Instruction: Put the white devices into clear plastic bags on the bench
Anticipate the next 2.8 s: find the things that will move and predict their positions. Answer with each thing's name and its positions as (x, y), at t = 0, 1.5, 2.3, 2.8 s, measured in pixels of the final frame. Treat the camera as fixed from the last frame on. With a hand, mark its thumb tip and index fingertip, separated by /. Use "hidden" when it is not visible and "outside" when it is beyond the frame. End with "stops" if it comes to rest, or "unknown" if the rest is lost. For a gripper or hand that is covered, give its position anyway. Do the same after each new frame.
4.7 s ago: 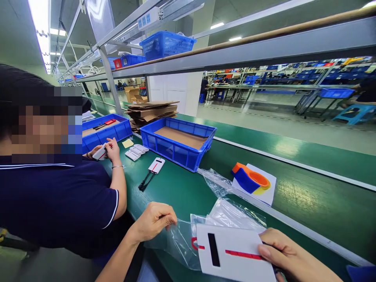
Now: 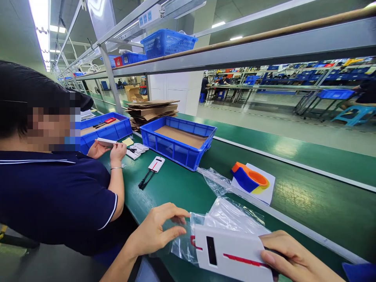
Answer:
white device with red stripe and black cables: (232, 255) (233, 235) (231, 234) (219, 191)
clear plastic bag: (183, 241) (184, 231) (186, 232) (197, 239)
left hand: (186, 230)/(191, 220) (180, 213)/(180, 222) (183, 211)/(183, 215) (194, 218)/(189, 225)
right hand: (252, 251)/(265, 279) (256, 234)/(273, 270) (251, 239)/(271, 272) (227, 228)/(218, 212)

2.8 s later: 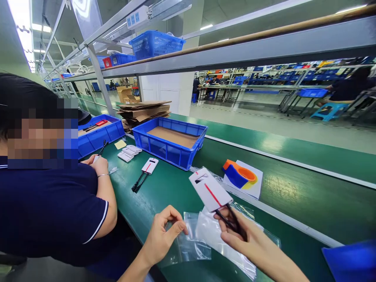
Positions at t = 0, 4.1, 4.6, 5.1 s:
clear plastic bag: (189, 241) (180, 238) (180, 244) (183, 241)
left hand: (186, 220)/(181, 227) (176, 213)/(176, 224) (180, 222)/(182, 222) outside/(193, 224)

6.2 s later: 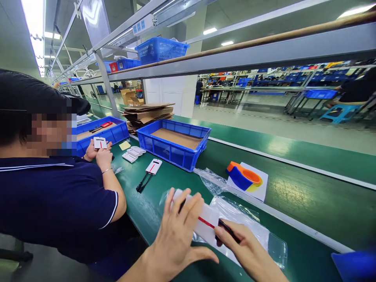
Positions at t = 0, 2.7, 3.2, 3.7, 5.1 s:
white device with red stripe and black cables: (154, 167) (154, 167) (155, 165) (171, 177) (220, 207)
left hand: (220, 258)/(202, 202) (224, 216)/(226, 209) (162, 165)/(156, 160) (164, 171)/(178, 172) (202, 202)/(210, 197)

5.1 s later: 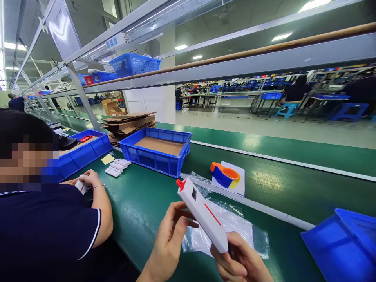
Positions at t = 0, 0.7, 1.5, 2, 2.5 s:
white device with red stripe and black cables: (203, 215) (234, 197) hidden hidden hidden
left hand: (185, 214)/(192, 206) (216, 221)/(220, 233) (209, 232)/(201, 219) (206, 218)/(201, 217) (210, 218)/(210, 214)
right hand: (222, 232)/(227, 262) (243, 212)/(241, 238) unknown

